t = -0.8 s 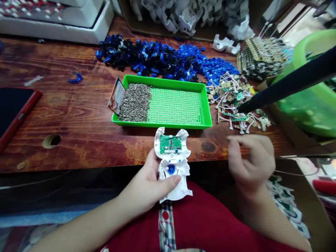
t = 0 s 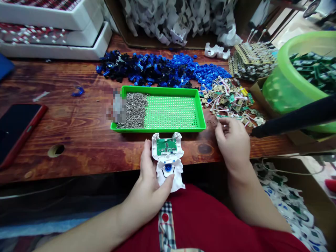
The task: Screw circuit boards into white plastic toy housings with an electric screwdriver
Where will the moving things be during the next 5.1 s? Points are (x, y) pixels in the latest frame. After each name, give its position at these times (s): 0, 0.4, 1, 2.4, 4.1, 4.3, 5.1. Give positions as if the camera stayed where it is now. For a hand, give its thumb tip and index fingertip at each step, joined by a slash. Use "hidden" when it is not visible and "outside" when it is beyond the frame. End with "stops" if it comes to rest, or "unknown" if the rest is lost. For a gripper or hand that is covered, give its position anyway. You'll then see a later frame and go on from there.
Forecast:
small green circuit board with wire: hidden (211, 134) (181, 145) (196, 130) (193, 132) (192, 132) (180, 135)
right hand: (219, 126)/(219, 121) (217, 143)/(220, 136) (190, 150)/(188, 142) (202, 138)/(204, 130) (199, 140)/(199, 134) (198, 140)/(198, 134) (187, 146)/(187, 132)

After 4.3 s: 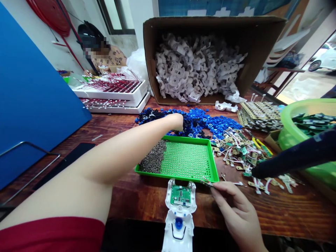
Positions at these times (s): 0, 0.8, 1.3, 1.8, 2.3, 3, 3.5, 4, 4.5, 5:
white plastic toy housing: (180, 215) (180, 215) (180, 215) (180, 215) (180, 215) (180, 215) (180, 215) (177, 220) (179, 223) (174, 222)
small green circuit board with wire: (207, 183) (194, 187) (183, 198) (181, 203) (177, 201) (179, 199) (190, 192) (187, 214) (199, 212) (180, 238)
small black plastic part: hidden (189, 213) (178, 205) (175, 206) (177, 205) (179, 209) (189, 200) (186, 225) (197, 223) (185, 249)
right hand: (215, 195)/(213, 187) (201, 201)/(201, 186) (193, 212)/(191, 200) (193, 219)/(187, 206) (191, 218)/(183, 206) (181, 222)/(185, 198) (194, 209)/(196, 190) (194, 238)/(190, 210) (200, 236)/(201, 211) outside/(185, 233)

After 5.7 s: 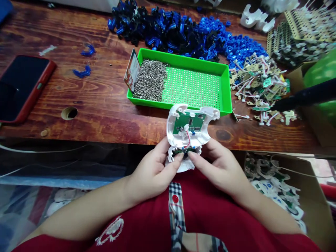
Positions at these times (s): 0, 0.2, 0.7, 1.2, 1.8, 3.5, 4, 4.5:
white plastic toy housing: (187, 139) (187, 140) (181, 137) (182, 144) (183, 137) stops
dark electric screwdriver: (308, 97) (308, 97) (308, 97) outside hidden hidden hidden hidden
left hand: (185, 155)/(189, 133) (183, 159)/(189, 138) (184, 152)/(186, 138) (194, 160)/(189, 145) (194, 150)/(192, 139) (195, 151)/(193, 136) (196, 149)/(192, 132) (195, 149)/(192, 137)
right hand: (192, 158)/(189, 143) (188, 159)/(185, 145) (203, 163)/(196, 151) outside unknown

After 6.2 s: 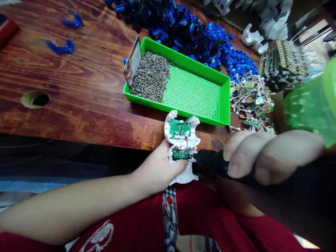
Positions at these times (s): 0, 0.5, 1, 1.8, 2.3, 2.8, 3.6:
dark electric screwdriver: hidden hidden (325, 84) (317, 67) (312, 83) (303, 109) hidden
left hand: (195, 159)/(193, 136) (196, 159)/(191, 137) (195, 159)/(190, 141) (193, 159)/(190, 143) (193, 160)/(191, 143) (193, 161)/(190, 142) (191, 165)/(192, 150)

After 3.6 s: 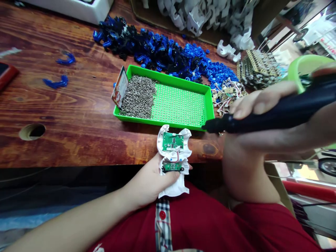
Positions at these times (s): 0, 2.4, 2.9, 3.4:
dark electric screwdriver: hidden (224, 115) (277, 73) (273, 70)
left hand: (184, 174)/(185, 158) (183, 178)/(186, 157) (180, 186)/(186, 159) (180, 185)/(186, 158)

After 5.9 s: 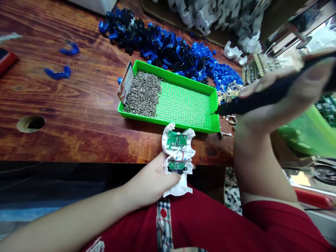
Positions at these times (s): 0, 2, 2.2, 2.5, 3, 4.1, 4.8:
white plastic toy housing: (178, 158) (179, 156) (179, 156) (182, 163) (199, 172) stops
small green circuit board with wire: (177, 166) (176, 166) (176, 166) (180, 171) (192, 181) (198, 179) (200, 179)
small black plastic part: (178, 171) hidden hidden (182, 176) (192, 187) hidden hidden
dark electric screwdriver: (278, 91) hidden hidden hidden (322, 138) stops
left hand: (188, 179)/(190, 155) (194, 173)/(191, 142) (191, 175)/(190, 146) (190, 183)/(187, 155) (204, 191)/(203, 161) (199, 198)/(199, 183) (199, 198)/(206, 190)

